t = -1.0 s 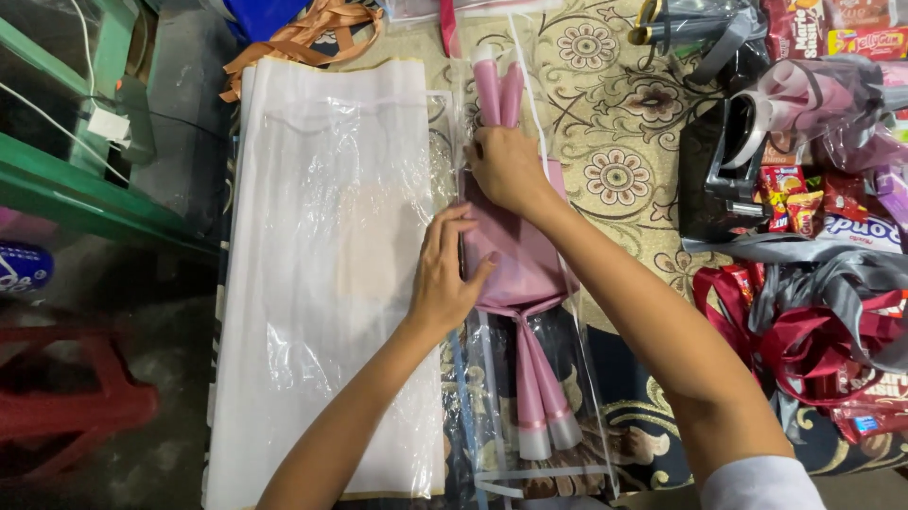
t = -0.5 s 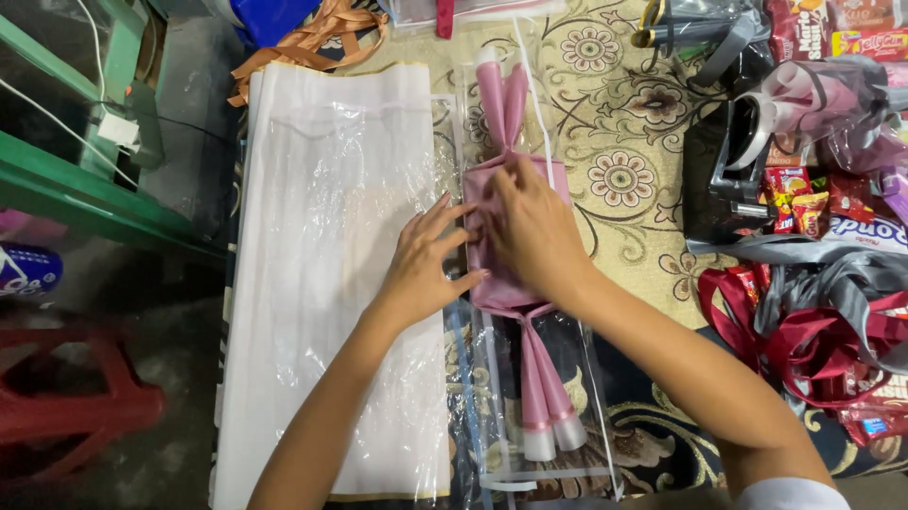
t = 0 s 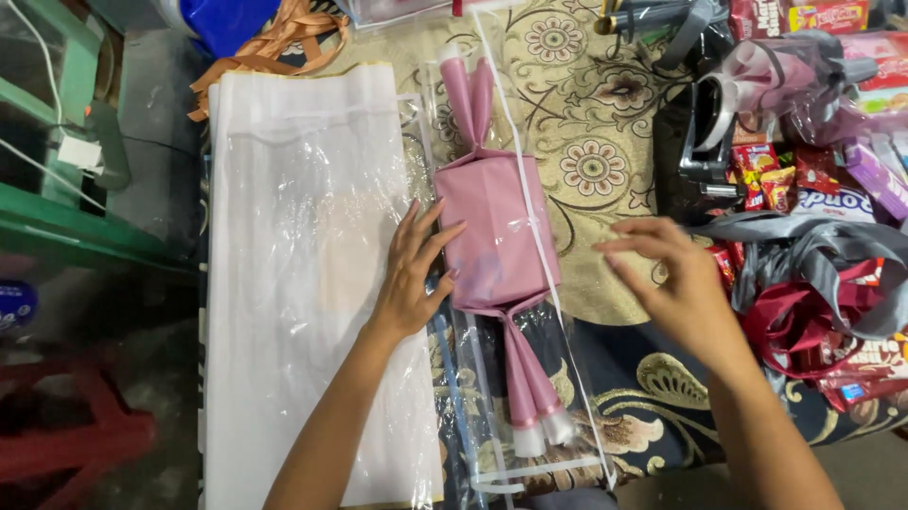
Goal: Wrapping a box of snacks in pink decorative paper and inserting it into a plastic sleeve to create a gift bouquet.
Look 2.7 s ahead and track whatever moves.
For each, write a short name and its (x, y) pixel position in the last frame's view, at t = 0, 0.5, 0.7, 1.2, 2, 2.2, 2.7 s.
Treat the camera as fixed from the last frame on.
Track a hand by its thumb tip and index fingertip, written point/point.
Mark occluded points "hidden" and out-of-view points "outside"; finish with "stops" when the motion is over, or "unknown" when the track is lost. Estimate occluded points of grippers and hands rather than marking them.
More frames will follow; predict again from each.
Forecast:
piece of clear tape: hidden hidden (732, 172) (725, 210) (566, 199) (465, 193) hidden
left hand: (459, 270)/(465, 225) (462, 274)/(463, 234) (463, 274)/(466, 232) (461, 275)/(466, 231) (462, 283)/(463, 234) (459, 283)/(435, 224) (458, 282)/(427, 223)
right hand: (607, 263)/(600, 252) (735, 166)/(723, 187) (734, 162)/(731, 171) (722, 219)/(726, 227) (568, 216)/(561, 238) (467, 212)/(482, 236) (442, 227)/(458, 221)

